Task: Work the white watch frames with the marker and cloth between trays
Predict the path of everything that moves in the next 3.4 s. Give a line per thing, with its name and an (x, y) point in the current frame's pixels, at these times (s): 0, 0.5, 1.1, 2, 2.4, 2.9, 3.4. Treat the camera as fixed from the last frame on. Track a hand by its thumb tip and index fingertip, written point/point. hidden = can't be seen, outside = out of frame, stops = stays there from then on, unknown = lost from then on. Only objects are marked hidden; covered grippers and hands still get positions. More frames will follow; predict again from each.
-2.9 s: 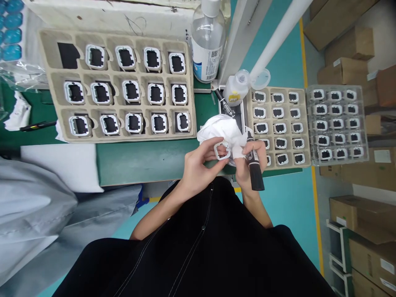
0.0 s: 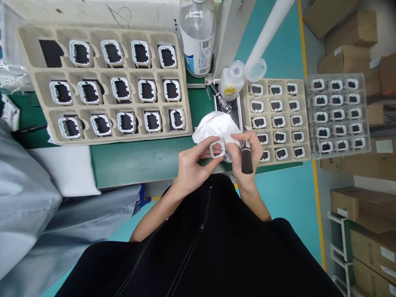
white watch frame: (217, 148) (217, 150) (218, 150) (215, 149) (212, 151) (212, 152) (210, 155)
black marker: (246, 157) (248, 156) (246, 157) (248, 151) (248, 149) (237, 157) (234, 157)
left hand: (224, 158)/(220, 139) (229, 162)/(220, 138) (226, 161)/(221, 138) (227, 163)/(218, 138) (224, 166)/(215, 138) (224, 167)/(213, 139) (221, 170)/(210, 143)

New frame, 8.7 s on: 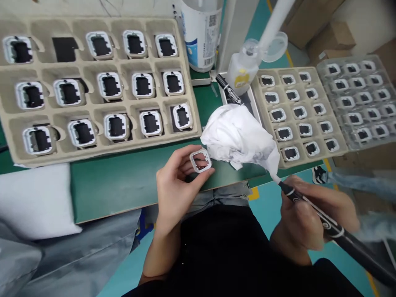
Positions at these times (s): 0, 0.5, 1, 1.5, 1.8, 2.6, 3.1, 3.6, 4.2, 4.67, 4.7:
white watch frame: (200, 161) (198, 165) (222, 172) (198, 158) (198, 160) (200, 162) stops
black marker: (334, 229) (348, 227) (289, 213) (258, 182) (241, 184) (243, 182) (245, 181) (241, 186) stops
left hand: (214, 169)/(200, 149) (212, 170)/(200, 151) (268, 200)/(235, 144) (215, 166)/(196, 149) (214, 165)/(199, 151) (210, 164)/(203, 151) (209, 165)/(204, 150) (204, 165)/(204, 151) (208, 163)/(203, 152) stops
right hand: (293, 202)/(293, 191) (326, 196)/(324, 201) (269, 205)/(265, 191) (221, 167)/(234, 163) (209, 170)/(215, 170) (209, 163)/(212, 165) (210, 161)/(213, 165) (206, 162)/(210, 169) stops

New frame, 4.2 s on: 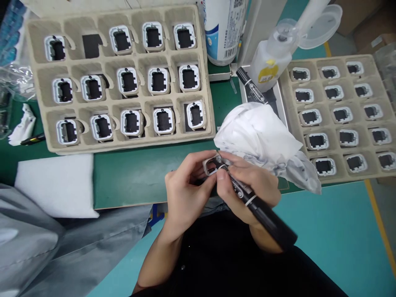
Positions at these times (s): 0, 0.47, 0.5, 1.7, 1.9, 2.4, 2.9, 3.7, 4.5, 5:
black marker: (255, 205) (258, 203) (258, 204) (264, 203) (267, 201) (273, 205) (274, 210) (267, 208) (262, 203) (268, 204)
left hand: (220, 168)/(216, 155) (221, 171)/(217, 156) (221, 171)/(217, 156) (232, 173)/(217, 154) (237, 178)/(216, 154) (234, 179)/(218, 154) (231, 177)/(221, 152) (216, 170)/(218, 150) (226, 174)/(215, 146) (233, 177)/(217, 149)
right hand: (217, 168)/(221, 179) (220, 168)/(222, 180) (220, 168)/(222, 181) (223, 170)/(229, 180) (225, 173)/(234, 189) (225, 177)/(229, 185) (230, 180)/(237, 189) (225, 177)/(232, 187) (221, 176)/(229, 178) (223, 178)/(235, 180)

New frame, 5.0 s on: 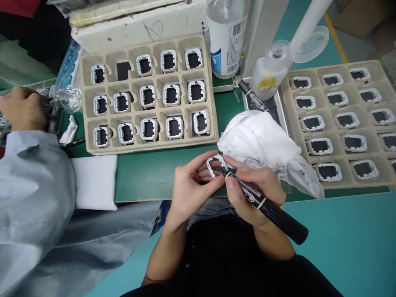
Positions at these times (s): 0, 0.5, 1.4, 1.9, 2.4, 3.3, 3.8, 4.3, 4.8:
white watch frame: (217, 166) (207, 163) hidden hidden (119, 70) stops
white watch frame: (144, 64) (144, 64) (144, 64) (135, 43) (205, 167) (216, 171) (216, 171) (215, 172) (215, 174)
black marker: (262, 203) (288, 199) (280, 193) (277, 192) (280, 201) (262, 196) (261, 196) (248, 209) (254, 207)
left hand: (233, 178)/(219, 153) (222, 174)/(203, 147) (153, 72)/(150, 60) (148, 63)/(139, 39) (224, 181)/(203, 161) (223, 177)/(220, 161) (221, 175)/(219, 162) (218, 177)/(217, 164) (218, 178)/(217, 165)
right hand: (223, 178)/(232, 180) (251, 166)/(263, 173) (244, 166)/(253, 169) (242, 166)/(252, 167) (240, 172)/(253, 176) (224, 172)/(230, 178) (223, 172)/(231, 179) (219, 175)/(219, 187) (221, 175)/(222, 188)

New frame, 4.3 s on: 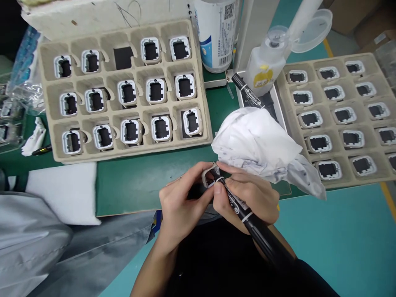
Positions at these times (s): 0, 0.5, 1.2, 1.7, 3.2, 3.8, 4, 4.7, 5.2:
black marker: (251, 219) (257, 218) (260, 218) (258, 219) (268, 212) (262, 211) stops
left hand: (214, 181)/(213, 167) (215, 182)/(213, 169) (216, 183)/(213, 167) (215, 182)/(213, 166) (222, 188)/(213, 163) (219, 184)/(214, 164) (218, 184)/(214, 164) (217, 184)/(214, 163) (220, 184)/(214, 159)
right hand: (216, 181)/(216, 195) (218, 181)/(220, 196) (219, 182)/(221, 196) (220, 183)/(222, 197) (224, 182)/(229, 194) (221, 179)/(223, 192) (221, 179)/(224, 191) (220, 180)/(226, 191) (221, 180)/(229, 192)

